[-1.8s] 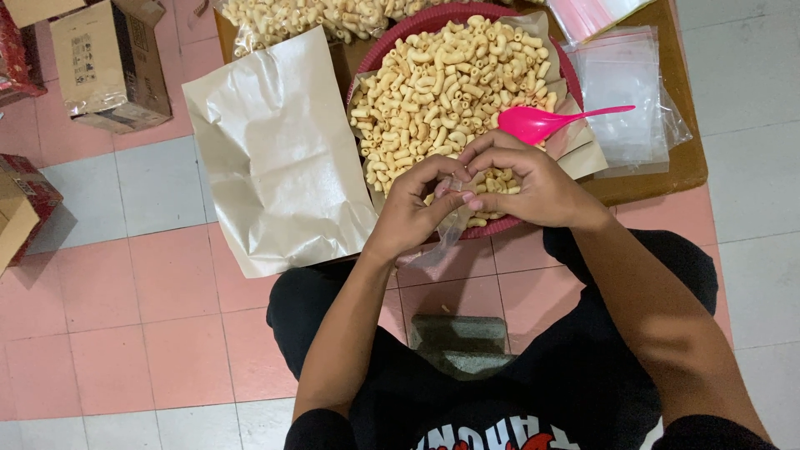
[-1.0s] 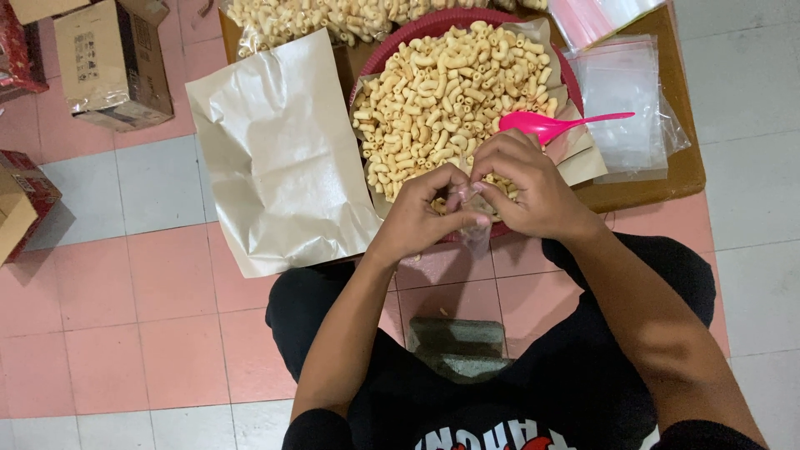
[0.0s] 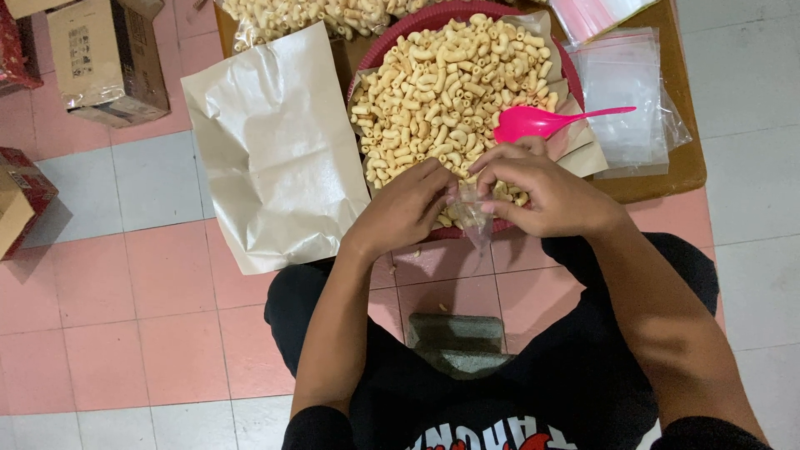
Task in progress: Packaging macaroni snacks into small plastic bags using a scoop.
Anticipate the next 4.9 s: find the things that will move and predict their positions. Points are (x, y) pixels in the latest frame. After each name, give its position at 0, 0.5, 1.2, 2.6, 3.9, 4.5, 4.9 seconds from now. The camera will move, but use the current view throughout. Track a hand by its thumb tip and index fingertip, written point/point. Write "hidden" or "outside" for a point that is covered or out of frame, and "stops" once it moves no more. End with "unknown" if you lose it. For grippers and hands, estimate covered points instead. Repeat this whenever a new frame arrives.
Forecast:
small clear zip bag: (472, 220) (471, 208) (463, 204) (477, 217) (401, 186) (382, 180) (409, 181)
pink plastic scoop: (538, 122) (538, 122) (538, 122) (538, 122) (547, 107) (524, 114) (575, 94)
left hand: (449, 199)/(448, 193) (444, 190)/(441, 187) (496, 241)/(481, 145) (476, 245)/(490, 175) (380, 162)/(405, 126) (352, 146)/(377, 120) (427, 168)/(404, 127)
right hand: (485, 209)/(491, 199) (489, 183)/(497, 170) (489, 213)/(486, 213) (499, 294)/(511, 241) (603, 119)/(600, 104) (548, 111)/(542, 95) (640, 94)/(629, 93)

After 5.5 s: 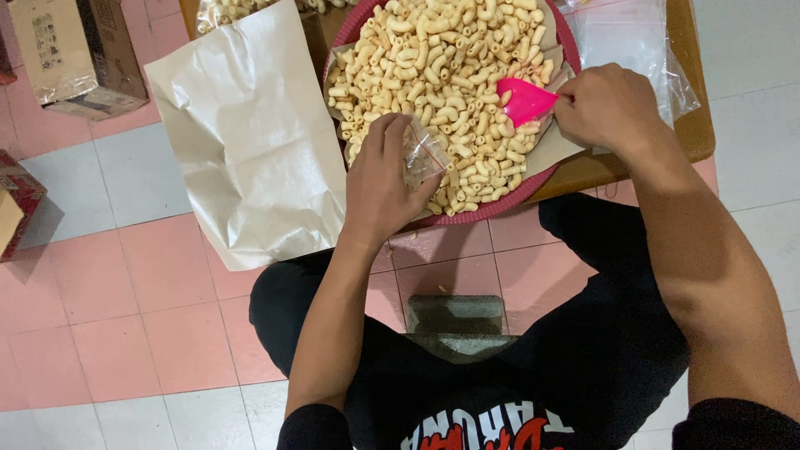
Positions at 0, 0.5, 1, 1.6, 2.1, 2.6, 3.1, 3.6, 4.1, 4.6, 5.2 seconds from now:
small clear zip bag: (420, 156) (446, 142) (441, 132) (381, 142) (375, 153) (385, 153) (382, 147) (373, 147) (369, 152) (355, 145) (356, 137)
pink plastic scoop: (530, 101) (528, 88) (474, 99) (551, 65) (464, 109) (453, 136) (477, 113) (456, 146) (451, 150) (565, 62) (521, 102)
left hand: (439, 173)/(406, 116) (459, 159)/(428, 101) (466, 141)/(424, 86) (375, 136)/(335, 65) (314, 156)/(345, 71) (354, 155)/(377, 76) (348, 157)/(381, 89) (345, 153)/(356, 91) (331, 146)/(314, 76) (371, 152)/(306, 81) (386, 146)/(333, 82)
right hand: (569, 105)/(574, 111) (583, 92)/(572, 82) (524, 121)/(521, 100) (611, 73)/(605, 63) (469, 164)/(446, 159) (454, 184)/(446, 182) (459, 173)/(445, 171) (426, 203)/(421, 197) (438, 195)/(421, 204) (625, 79)/(617, 67) (566, 111)/(564, 119)

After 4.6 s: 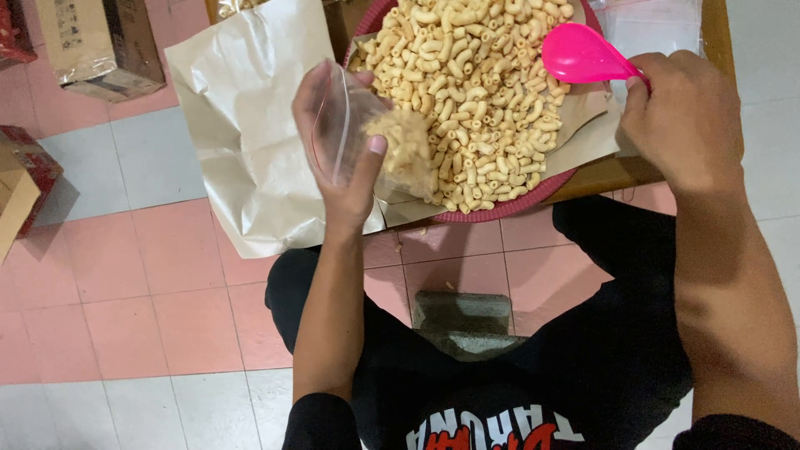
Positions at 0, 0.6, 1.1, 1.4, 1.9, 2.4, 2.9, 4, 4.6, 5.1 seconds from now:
small clear zip bag: (371, 135) (372, 127) (391, 122) (407, 126) (459, 128) (471, 137) (464, 132) (369, 129) stops
pink plastic scoop: (588, 58) (539, 98) (527, 108) (541, 92) (523, 108) (504, 123) (502, 100) (568, 101) (572, 91) (582, 92)
left hand: (387, 143)/(324, 67) (402, 137)/(352, 69) (420, 131)/(371, 69) (438, 136)/(391, 76) (483, 142)/(440, 84) (478, 164)/(460, 90) (489, 141)/(442, 82) (406, 148)/(345, 76) stops
right hand: (649, 77)/(642, 65) (585, 108)/(582, 117) (564, 119)/(563, 127) (597, 94)/(592, 86) (592, 118)/(576, 105) (530, 148)/(545, 136) (541, 119)/(553, 107) (614, 102)/(620, 103) (613, 97)/(614, 108) (631, 86)/(634, 92)

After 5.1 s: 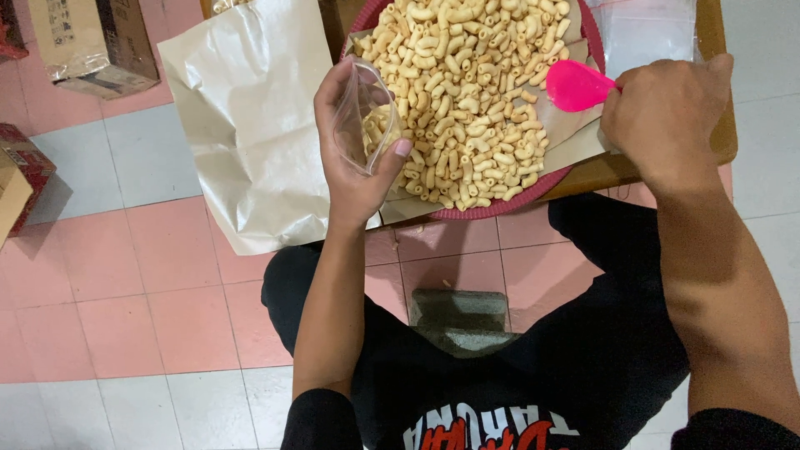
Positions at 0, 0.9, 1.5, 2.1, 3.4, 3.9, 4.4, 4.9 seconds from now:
small clear zip bag: (370, 119) (429, 114) (461, 113) (367, 115) (450, 119) (416, 130) (399, 106) (442, 108)
pink plastic scoop: (580, 86) (537, 91) (511, 89) (579, 95) (499, 86) (587, 91) (522, 102) (546, 82)
left hand: (406, 140)/(349, 66) (465, 121)/(416, 64) (483, 129)/(443, 65) (397, 123)/(336, 59) (463, 135)/(430, 72) (420, 120)/(382, 45) (435, 120)/(390, 56) (460, 120)/(425, 64)
right hand: (629, 80)/(632, 87) (589, 96)/(586, 86) (566, 108)/(561, 93) (625, 95)/(632, 99) (547, 102)/(548, 87) (641, 93)/(650, 96) (549, 102)/(552, 103) (606, 89)/(609, 75)

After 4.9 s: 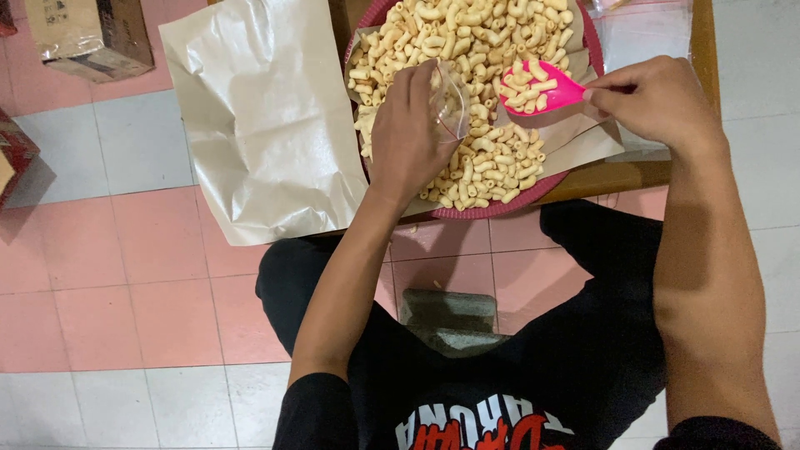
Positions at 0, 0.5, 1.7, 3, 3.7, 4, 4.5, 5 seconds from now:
small clear zip bag: (445, 106) (457, 120) (432, 106) (440, 149) (467, 149) (461, 159) (463, 164) (463, 173)
pink plastic scoop: (542, 89) (502, 96) (531, 98) (539, 98) (560, 93) stops
left hand: (462, 119)/(431, 62) (466, 131)/(444, 67) (459, 118)/(420, 59) (421, 145)/(457, 60) (451, 127)/(450, 110) (453, 129)/(453, 123) (457, 133)/(453, 124) (459, 129)/(462, 141)
right hand: (600, 97)/(603, 84) (551, 102)/(555, 94) (570, 106)/(577, 95) (516, 121)/(525, 63) (484, 120)/(479, 122) (479, 134)/(479, 136) (481, 125)/(482, 135) (478, 131)/(476, 143)

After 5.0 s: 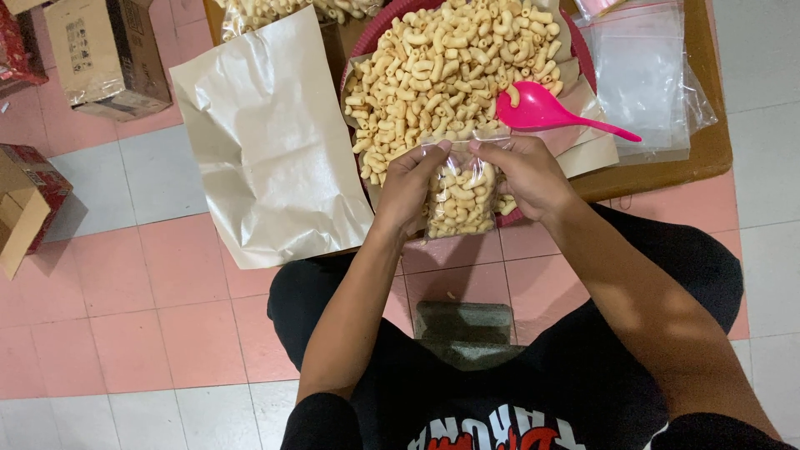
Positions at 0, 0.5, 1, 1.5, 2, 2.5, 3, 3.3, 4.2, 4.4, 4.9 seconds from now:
small clear zip bag: (461, 188) (461, 183) (460, 172) (458, 175) (462, 181) (459, 188) (460, 189) (457, 178) (452, 169) stops
left hand: (453, 146)/(457, 157) (438, 148)/(447, 155) (447, 149)/(446, 138) (435, 148)/(437, 142) (449, 154)/(452, 143) (453, 164)/(455, 154) (454, 159)/(459, 151) (431, 137)/(443, 148) (417, 133)/(424, 130) (420, 134)/(427, 130) (429, 135)/(409, 118)
right hand: (475, 144)/(474, 156) (476, 146)/(476, 149) (491, 136)/(488, 133) (475, 162)/(478, 149) (476, 160)/(476, 160) (468, 165)/(471, 159) (470, 166)/(471, 161) (491, 138)/(490, 131) (493, 131)/(493, 122) (493, 133)/(493, 124) (499, 135)/(498, 127)

